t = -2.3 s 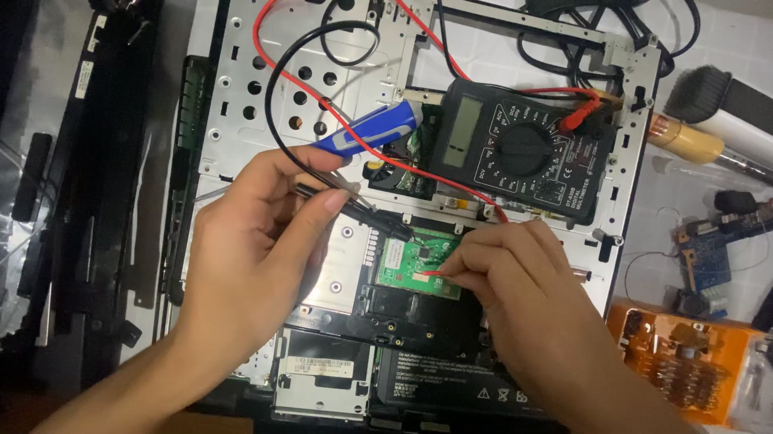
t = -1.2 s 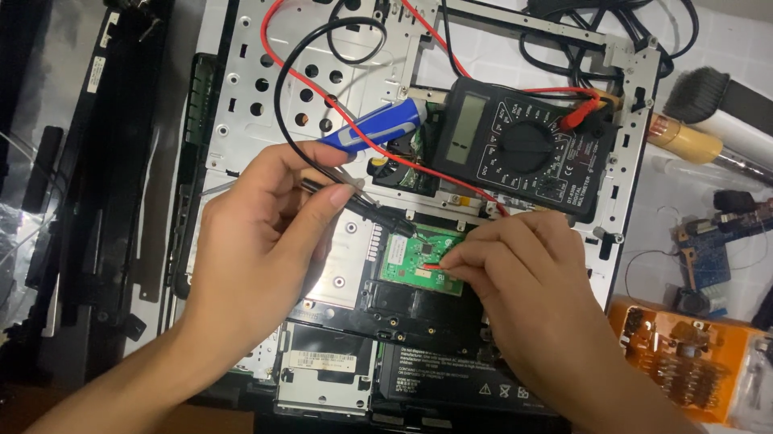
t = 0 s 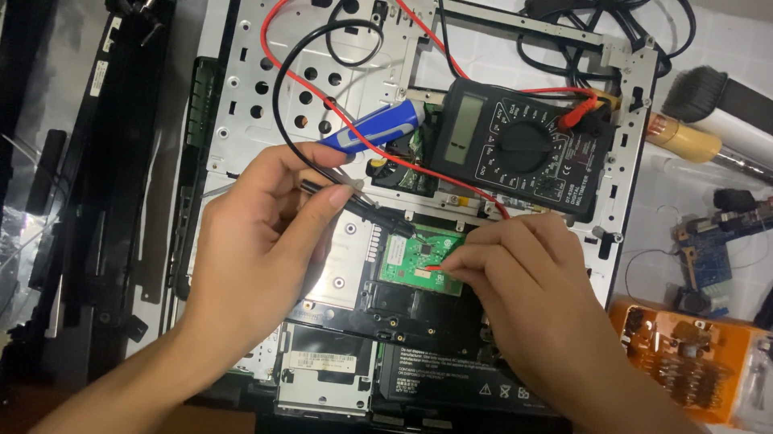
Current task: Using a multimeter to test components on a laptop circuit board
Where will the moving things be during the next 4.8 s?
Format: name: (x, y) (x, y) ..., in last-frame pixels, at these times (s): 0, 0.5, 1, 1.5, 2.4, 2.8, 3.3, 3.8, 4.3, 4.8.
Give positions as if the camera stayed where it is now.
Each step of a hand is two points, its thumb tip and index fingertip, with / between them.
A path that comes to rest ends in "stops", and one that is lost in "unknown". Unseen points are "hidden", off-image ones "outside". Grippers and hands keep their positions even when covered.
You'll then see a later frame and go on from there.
red multimeter test lead: (436, 268) (436, 270) (436, 270) (453, 276) (456, 286) stops
right hand: (462, 267)/(449, 259) (461, 266)/(450, 261) (460, 267)/(451, 260) (480, 270)/(462, 265) (489, 293)/(469, 280) stops

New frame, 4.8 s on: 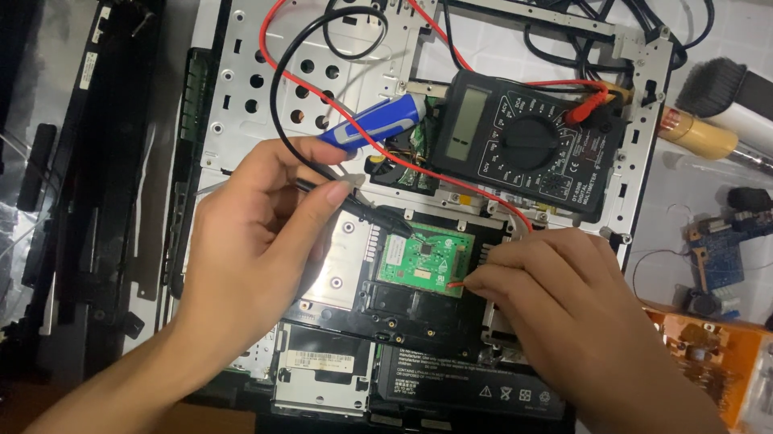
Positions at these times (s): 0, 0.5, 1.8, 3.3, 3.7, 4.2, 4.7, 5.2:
red multimeter test lead: (458, 285) (458, 285) (457, 285) (463, 270) (444, 254) stops
left hand: (341, 187)/(339, 164) (338, 183)/(342, 175) (344, 198)/(332, 198) (342, 191)/(352, 187) stops
right hand: (490, 291)/(471, 280) (489, 290)/(471, 279) (490, 296)/(473, 280) (493, 275)/(477, 267) (470, 253)/(459, 251) (468, 257)/(459, 255) (468, 255)/(461, 251) (463, 255)/(465, 250)

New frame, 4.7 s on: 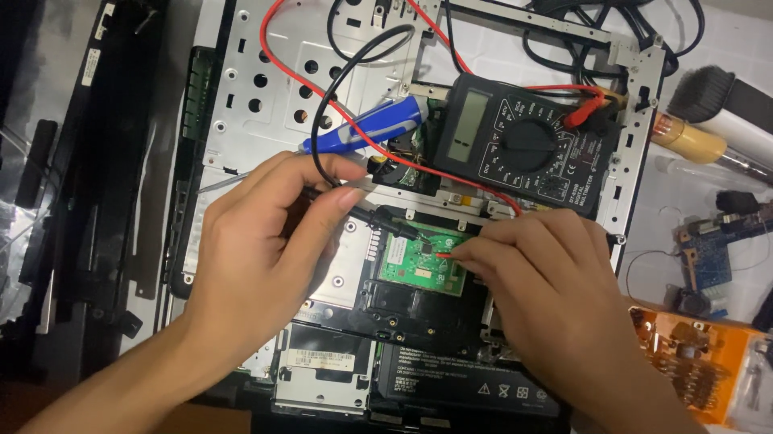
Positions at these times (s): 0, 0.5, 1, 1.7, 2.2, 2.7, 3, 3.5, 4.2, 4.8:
red multimeter test lead: (447, 256) (447, 256) (448, 254) (445, 255) (439, 262) (427, 262) (427, 265) (431, 262) stops
right hand: (468, 256)/(462, 251) (464, 256)/(466, 251) (466, 258)/(467, 252) (464, 260)/(464, 252) (466, 262)/(459, 257) (454, 261)/(440, 256) (456, 263)/(440, 262) (457, 262)/(443, 256) (463, 259)/(451, 254) (457, 262)/(452, 255)

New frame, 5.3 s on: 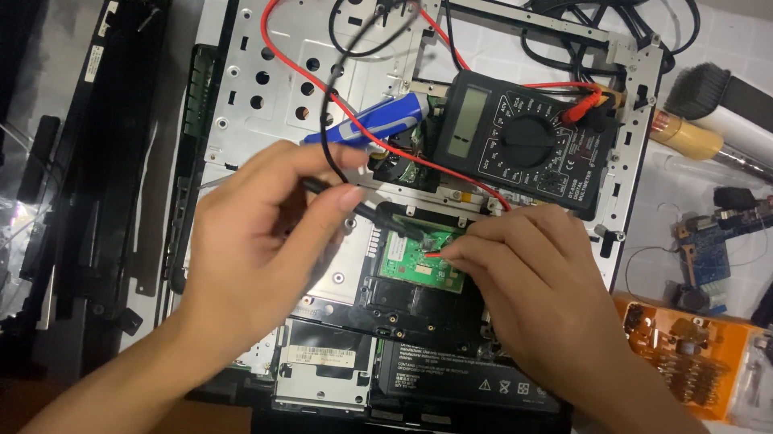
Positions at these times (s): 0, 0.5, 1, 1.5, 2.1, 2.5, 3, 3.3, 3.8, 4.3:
left hand: (351, 192)/(355, 173) (330, 172)/(355, 170) (350, 193)/(372, 172) (349, 201)/(366, 186) (345, 210)/(360, 207) stops

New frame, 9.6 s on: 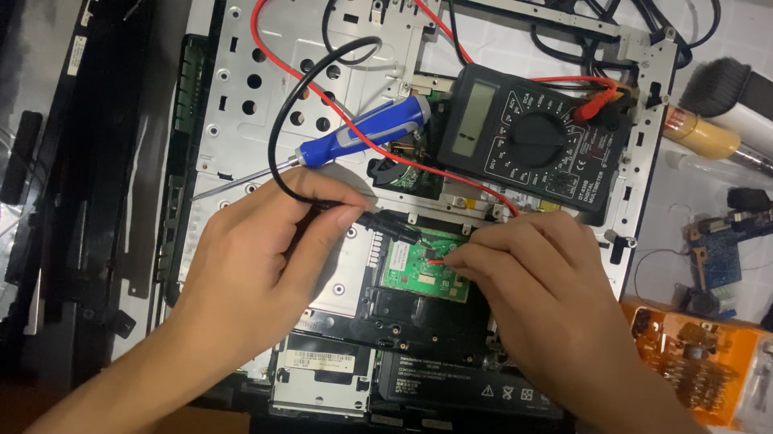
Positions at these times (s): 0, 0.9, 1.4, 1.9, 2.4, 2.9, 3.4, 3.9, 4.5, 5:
black multimeter probe with cable: (367, 219) (368, 220) (367, 218) (368, 218) (367, 218) (369, 218) (356, 207) (351, 203) (354, 204) (367, 218)
red multimeter test lead: (438, 263) (439, 262) (438, 262) (439, 260) (438, 261) (440, 261) (444, 261) (590, 225) (470, 257) (446, 275)
left hand: (343, 212)/(359, 205) (343, 211)/(359, 207) (343, 211)/(359, 207) (345, 211)/(361, 204) (345, 211)/(364, 205) (347, 210)/(366, 207) (331, 196)/(343, 196) (319, 190)/(332, 193) (327, 193)/(339, 193) (343, 205)/(354, 207)
right hand: (464, 265)/(457, 258) (467, 263)/(455, 257) (465, 265)/(455, 256) (465, 265)/(456, 257) (465, 265)/(454, 257) (468, 266)/(455, 260) (473, 263)/(458, 263) (622, 198)/(594, 183) (499, 263)/(485, 258) (482, 283)/(457, 271)

